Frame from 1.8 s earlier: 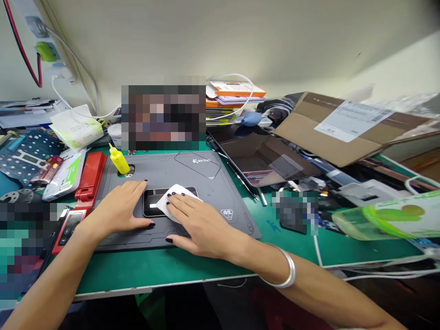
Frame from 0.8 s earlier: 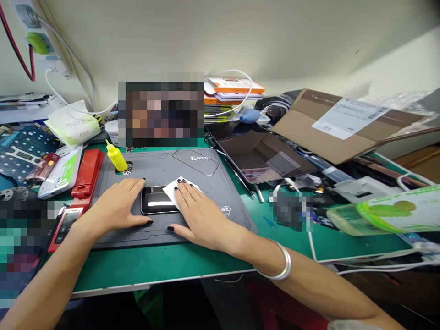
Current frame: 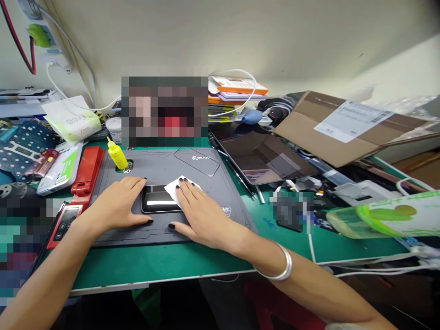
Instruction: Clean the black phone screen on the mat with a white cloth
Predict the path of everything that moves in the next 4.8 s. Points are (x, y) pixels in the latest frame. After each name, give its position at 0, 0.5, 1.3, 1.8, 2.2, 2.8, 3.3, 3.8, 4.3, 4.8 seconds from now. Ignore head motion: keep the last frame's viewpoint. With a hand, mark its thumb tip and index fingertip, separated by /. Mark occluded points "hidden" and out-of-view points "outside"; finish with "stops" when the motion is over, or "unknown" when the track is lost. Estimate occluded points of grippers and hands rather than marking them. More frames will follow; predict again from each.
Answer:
white cleaning cloth: (179, 190) (176, 195) (184, 191) (172, 199) (180, 193) (165, 200) (165, 201) (176, 190) (173, 192) (162, 200)
right hand: (167, 231)/(172, 194) (166, 243)/(168, 201) (169, 227)/(177, 195) (165, 244)/(164, 205) (166, 229)/(171, 196) (166, 234)/(160, 207) (166, 234)/(162, 203) (168, 226)/(169, 194) (168, 233)/(166, 197) (162, 243)/(159, 205)

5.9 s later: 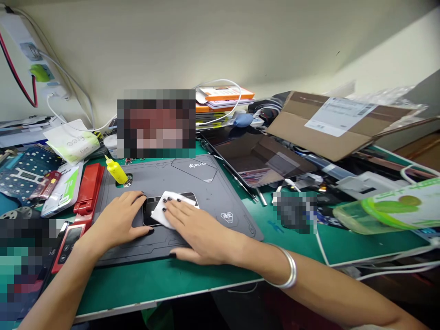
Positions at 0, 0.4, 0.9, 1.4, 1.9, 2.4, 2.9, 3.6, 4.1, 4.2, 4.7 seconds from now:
white cleaning cloth: (170, 207) (171, 206) (165, 212) (168, 211) (177, 209) (186, 212) (166, 219) (172, 209) (165, 213) (171, 206) (169, 204)
right hand: (169, 250)/(164, 212) (171, 251)/(165, 212) (170, 259)/(162, 218) (171, 255)/(165, 215) (170, 249)/(173, 214) (173, 244)/(180, 215) (171, 269)/(162, 229) (172, 258)/(166, 217) (171, 261)/(162, 222) (172, 248)/(165, 213) (170, 246)/(163, 211)

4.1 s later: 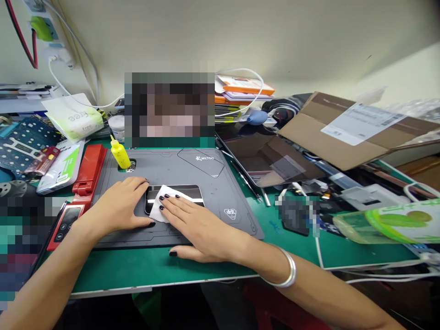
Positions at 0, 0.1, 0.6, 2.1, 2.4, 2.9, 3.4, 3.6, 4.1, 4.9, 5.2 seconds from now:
white cleaning cloth: (166, 203) (173, 196) (172, 194) (157, 198) (153, 202) (157, 199) (155, 198) (154, 199) (153, 201) (155, 199) (156, 196)
right hand: (169, 250)/(162, 210) (171, 237)/(166, 203) (169, 235)/(164, 200) (155, 252)/(150, 204) (154, 259)/(149, 209) (155, 249)/(152, 205) (153, 248)/(149, 205) (152, 255)/(146, 207) (152, 251)/(146, 206) (151, 249)/(144, 205) (152, 239)/(145, 198)

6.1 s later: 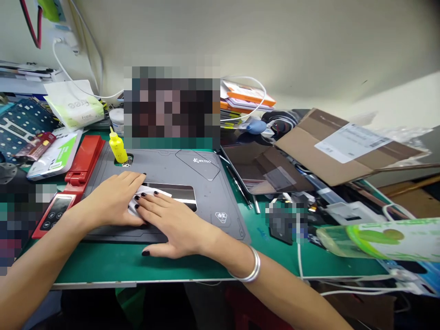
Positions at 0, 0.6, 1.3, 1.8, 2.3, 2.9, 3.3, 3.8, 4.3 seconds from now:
white cleaning cloth: (144, 199) (151, 194) (161, 187) (158, 188) (158, 190) (164, 188) (163, 189) (159, 193) (165, 194)
right hand: (143, 250)/(139, 207) (144, 248)/(144, 201) (150, 229)/(152, 190) (150, 231)/(152, 192) (148, 236)/(153, 193) (151, 233)/(157, 191) (150, 237)/(156, 192) (147, 248)/(154, 197) (147, 247)/(160, 198)

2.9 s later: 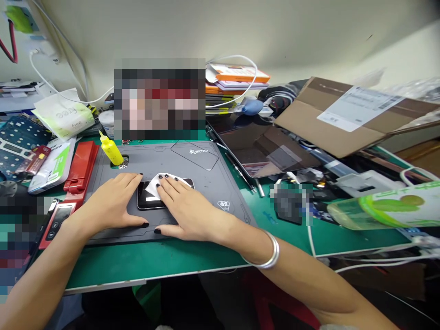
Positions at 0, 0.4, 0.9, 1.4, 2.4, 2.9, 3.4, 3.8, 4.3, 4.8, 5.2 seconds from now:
white cleaning cloth: (162, 185) (162, 186) (158, 191) (165, 190) (175, 182) (179, 181) (179, 180) (188, 190) (180, 178) (184, 159) (188, 152)
left hand: (145, 219)/(143, 179) (145, 218)/(143, 179) (145, 218)/(143, 178) (145, 219)/(143, 179) (145, 218)/(144, 179) (147, 218)/(145, 179) (148, 217)/(145, 180) (145, 220)/(143, 180) (145, 217)/(143, 180) (144, 217)/(142, 180) (135, 185)/(127, 161)
right hand: (154, 231)/(156, 189) (154, 235)/(156, 190) (152, 247)/(153, 196) (153, 245)/(160, 196) (156, 229)/(168, 185) (157, 223)/(172, 183) (158, 218)/(173, 181) (161, 229)/(180, 192) (163, 205)/(177, 177) (174, 178)/(176, 160) (187, 163)/(185, 157)

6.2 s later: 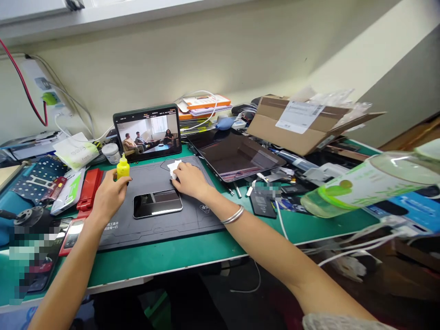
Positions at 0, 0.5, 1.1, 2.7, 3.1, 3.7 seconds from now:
yellow squeeze bottle: (123, 170) (134, 185) (137, 191) (138, 194) stops
left hand: (126, 184)/(130, 181) (122, 192)/(128, 196) (126, 192)/(139, 186) stops

